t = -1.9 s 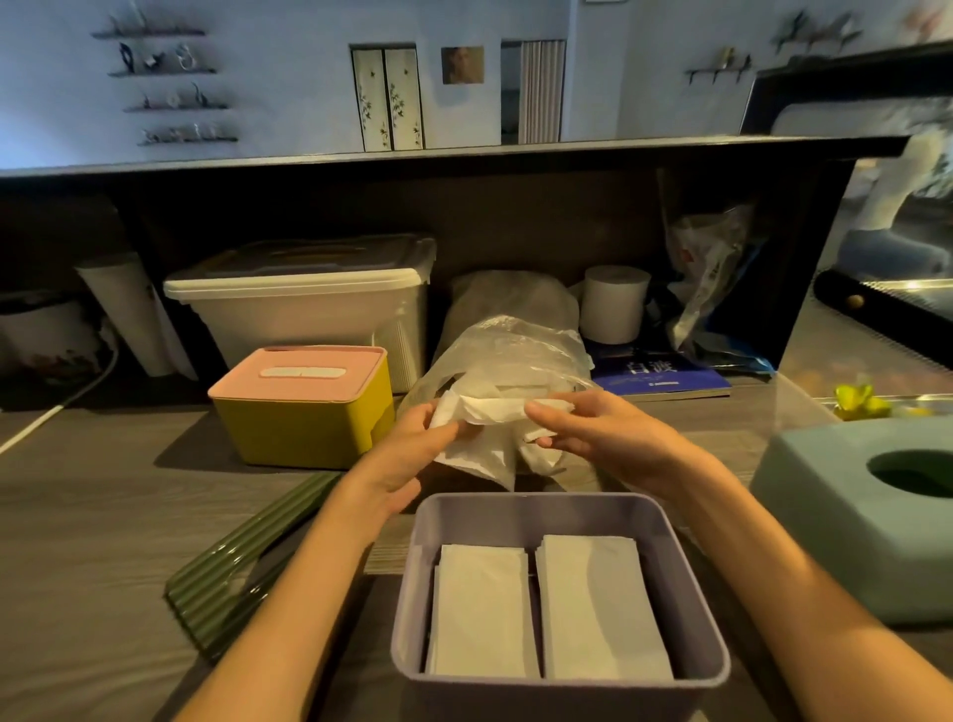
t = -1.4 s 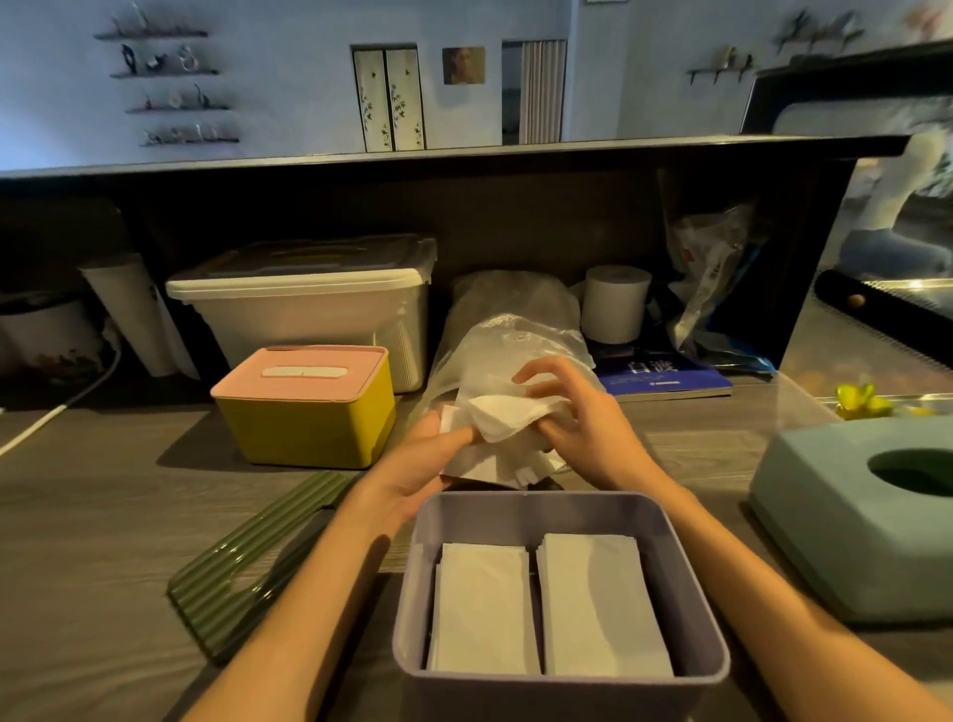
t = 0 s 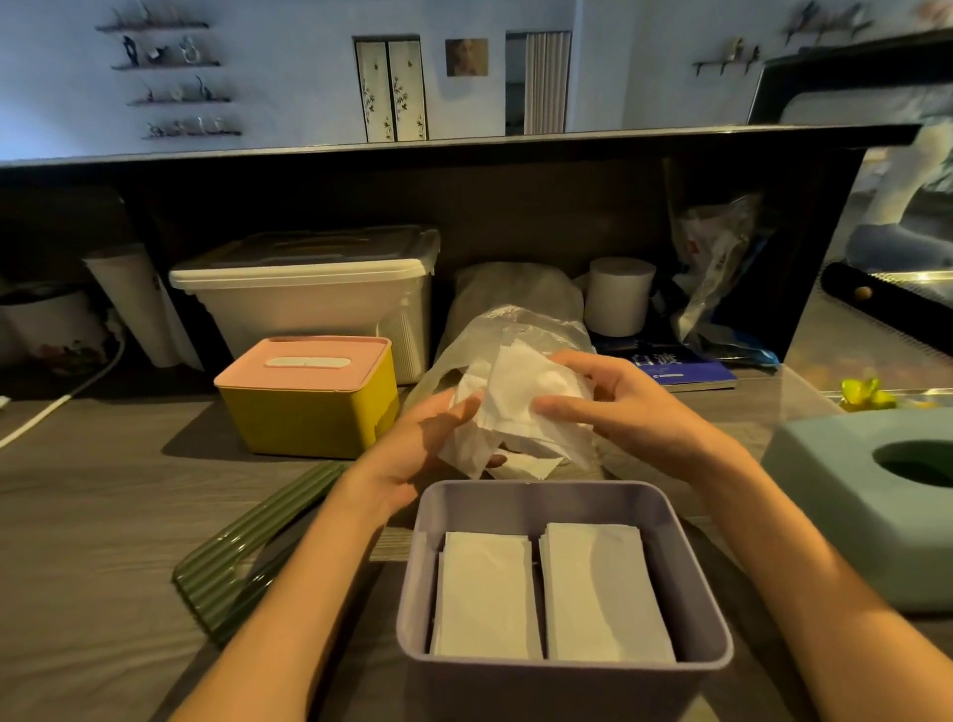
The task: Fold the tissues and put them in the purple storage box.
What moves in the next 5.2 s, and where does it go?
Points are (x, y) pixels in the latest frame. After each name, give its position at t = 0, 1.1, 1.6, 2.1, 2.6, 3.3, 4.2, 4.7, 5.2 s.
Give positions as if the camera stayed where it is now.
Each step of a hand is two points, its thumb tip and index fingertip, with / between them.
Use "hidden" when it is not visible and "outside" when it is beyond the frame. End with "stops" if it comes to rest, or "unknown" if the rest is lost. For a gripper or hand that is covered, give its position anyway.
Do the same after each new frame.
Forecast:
stack of white tissues: (514, 405) (503, 420) (508, 424) (506, 432) (453, 425) (499, 436) (512, 440) (505, 439) (464, 339)
left hand: (481, 398)/(498, 392) (495, 403)/(536, 425) (481, 390)/(526, 407) (475, 379)/(512, 398) (466, 397)/(480, 407) (485, 401)/(520, 413) (469, 379)/(527, 427) (526, 425)/(533, 435) (453, 338)/(469, 329)
right hand: (541, 404)/(527, 376) (540, 401)/(544, 368) (545, 383)/(543, 365) (534, 403)/(531, 382) (520, 462)/(535, 402) (512, 453)/(504, 395) (530, 421)/(508, 379) (526, 412)/(529, 382) (543, 367)/(546, 312)

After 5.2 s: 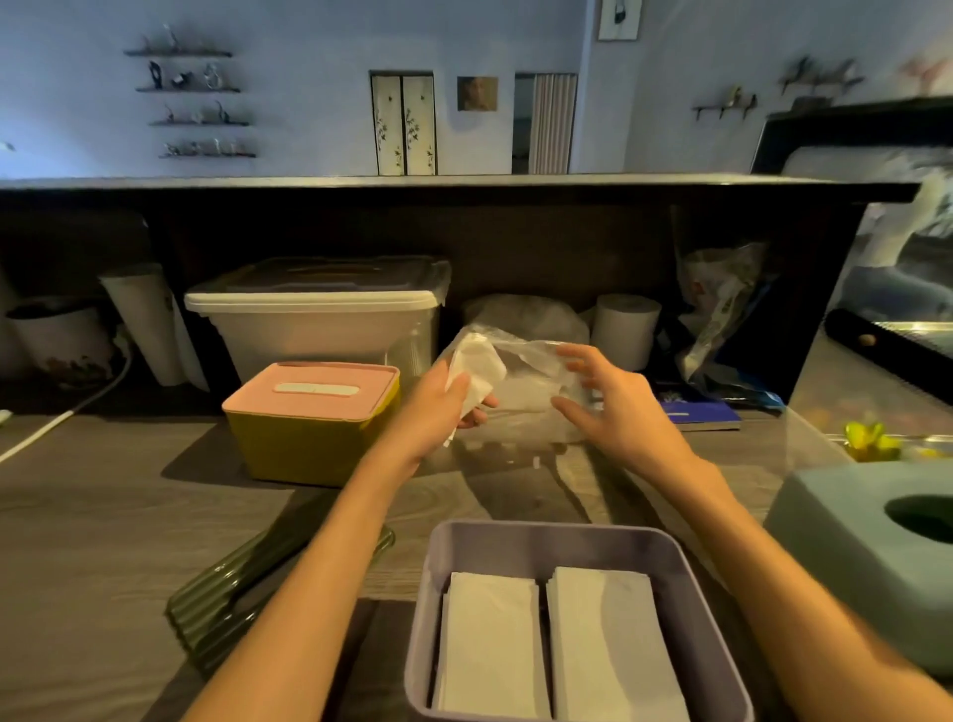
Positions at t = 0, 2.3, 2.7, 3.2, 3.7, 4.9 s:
stack of white tissues: (474, 372) (532, 458) (527, 432) (527, 463) (552, 463) (551, 473)
right hand: (552, 402)/(556, 348) (517, 409)/(518, 393) (548, 401)/(544, 402) (531, 445)/(541, 395) (577, 488)/(574, 419) (573, 487)/(567, 417)

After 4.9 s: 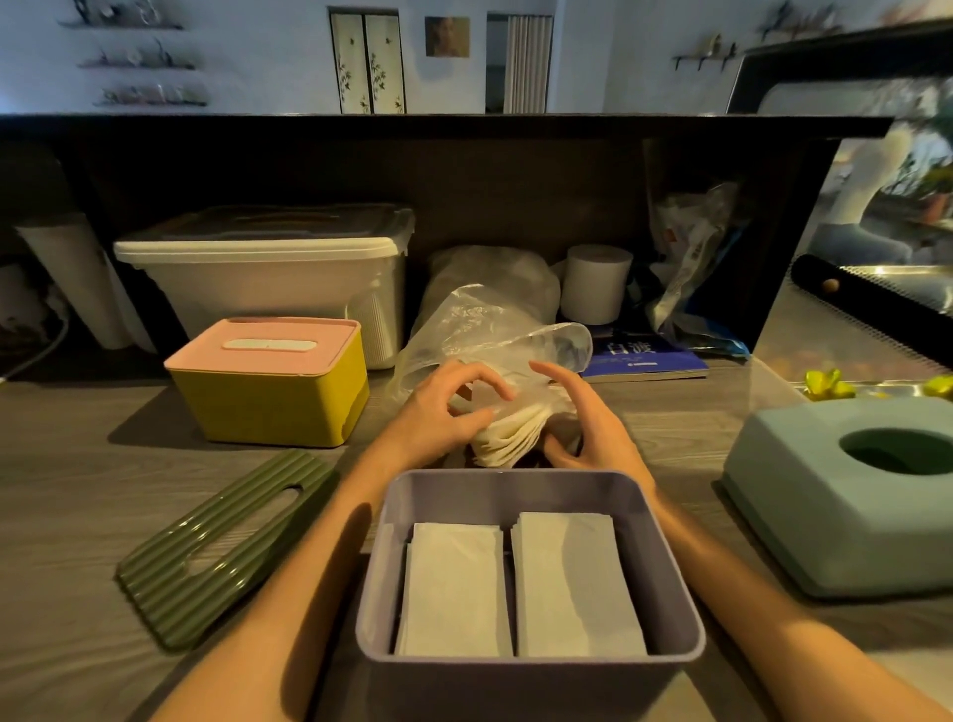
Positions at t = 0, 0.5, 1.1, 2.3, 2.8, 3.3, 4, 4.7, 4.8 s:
stack of white tissues: (518, 424) (517, 420) (521, 407) (522, 412) (515, 408) (514, 411) (519, 395) (488, 400) (487, 399)
left hand: (497, 411)/(511, 401) (525, 392)/(500, 376) (526, 415)/(514, 381) (479, 371)/(489, 375) (506, 383)/(494, 370) (477, 379)/(468, 377) (522, 406)/(501, 380) (522, 417)/(520, 396) (518, 420)/(520, 400)
right hand: (541, 438)/(535, 367) (546, 427)/(535, 367) (541, 426)/(534, 354) (529, 435)/(524, 374) (538, 434)/(527, 369) (543, 421)/(530, 372) (542, 376)/(528, 319) (466, 330)/(469, 331) (466, 341)/(466, 338)

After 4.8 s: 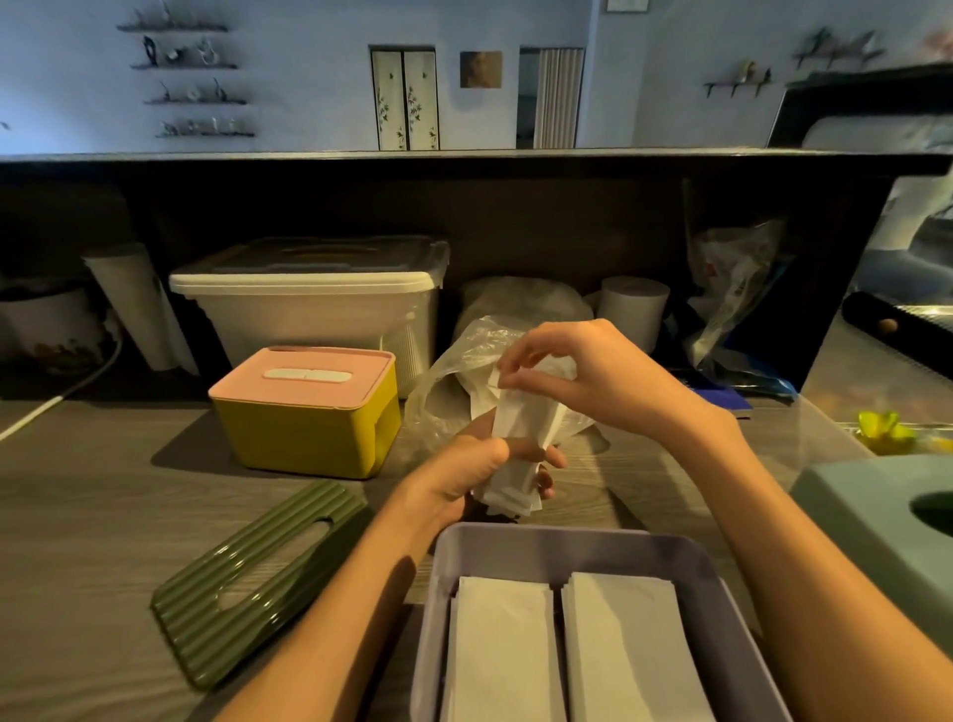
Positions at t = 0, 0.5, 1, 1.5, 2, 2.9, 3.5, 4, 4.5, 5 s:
stack of white tissues: (521, 439) (522, 436) (533, 439) (534, 448) (564, 448) (556, 456) (578, 418) (539, 550) (507, 624) (504, 621)
left hand: (553, 461)/(554, 440) (554, 459)/(558, 452) (513, 379)/(573, 415) (562, 426)/(572, 428) (559, 443)/(545, 424) (547, 469)/(537, 426) (575, 439)/(566, 396) (532, 534)/(467, 465) (508, 671)/(484, 565) (478, 672)/(492, 559)
right hand: (502, 380)/(501, 376) (534, 304)/(537, 303) (518, 357)/(510, 355) (547, 431)/(539, 377) (586, 465)/(589, 413) (586, 470)/(582, 410) (611, 377)/(600, 357) (546, 532)/(534, 540) (504, 622)/(541, 611) (515, 630)/(545, 640)

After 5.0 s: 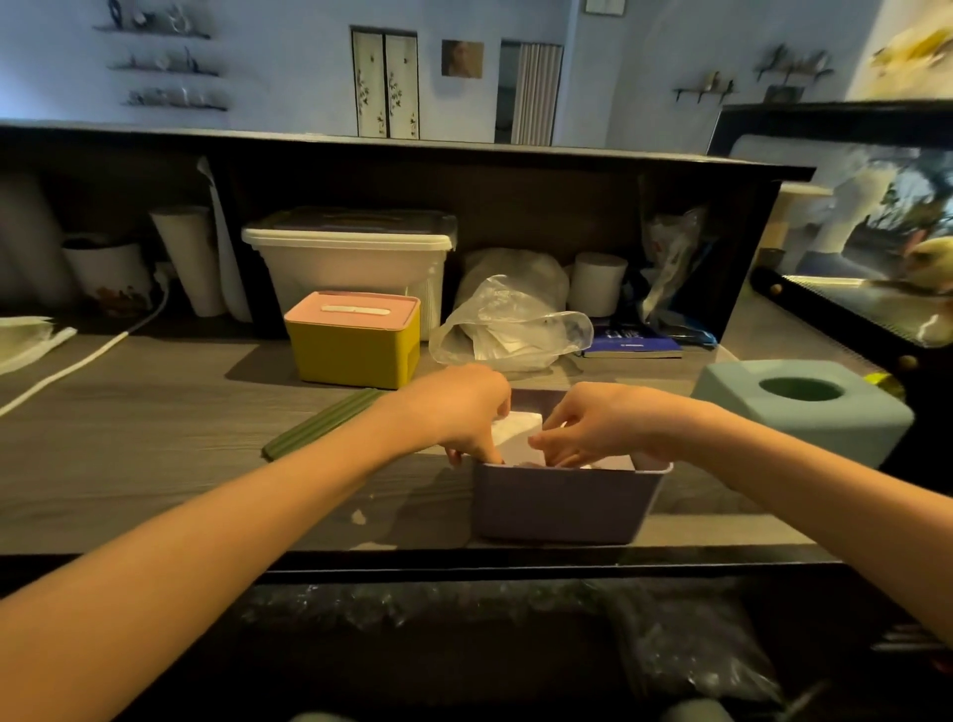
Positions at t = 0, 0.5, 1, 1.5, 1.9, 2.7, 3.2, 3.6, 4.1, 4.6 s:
stack of white tissues: hidden hidden hidden (503, 339) (504, 342) (532, 343) (533, 362) (538, 365) stops
left hand: (500, 463)/(505, 413) (507, 331)/(500, 326) (502, 360)/(498, 307) (510, 368)/(488, 307) (510, 369)/(488, 320) (520, 359)/(515, 337) (534, 365)/(521, 340) (515, 336)/(517, 346) (506, 302)/(532, 357) (517, 327)/(543, 349)
right hand: (522, 439)/(538, 456) (566, 337)/(557, 336) (529, 339)/(529, 320) (502, 357)/(502, 320) (524, 339)/(513, 328) (556, 353)/(554, 325) (541, 382)/(545, 324) (540, 371)/(551, 326) (550, 354)/(562, 316) (567, 353)/(565, 330)

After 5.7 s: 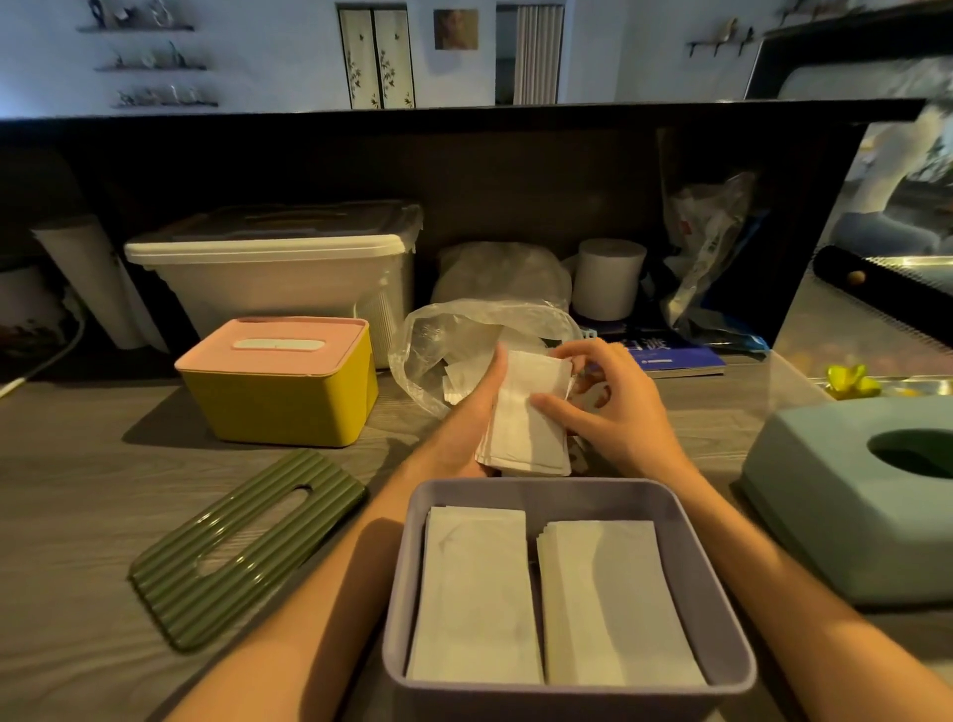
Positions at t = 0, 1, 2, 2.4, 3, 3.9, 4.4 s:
stack of white tissues: (529, 412) (525, 402) (526, 412) (524, 416) (534, 385) (637, 559) (617, 572)
left hand: (515, 354)/(557, 384) (496, 358)/(498, 373) (496, 360)/(497, 386) (553, 381)/(550, 384) (542, 389)/(550, 369) (620, 580)/(558, 506) (568, 479)/(525, 443)
right hand: (535, 396)/(552, 353) (536, 415)/(530, 351) (542, 423)/(534, 350) (548, 407)/(543, 347) (561, 351)/(553, 337) (623, 475)/(643, 464) (595, 420)/(617, 408)

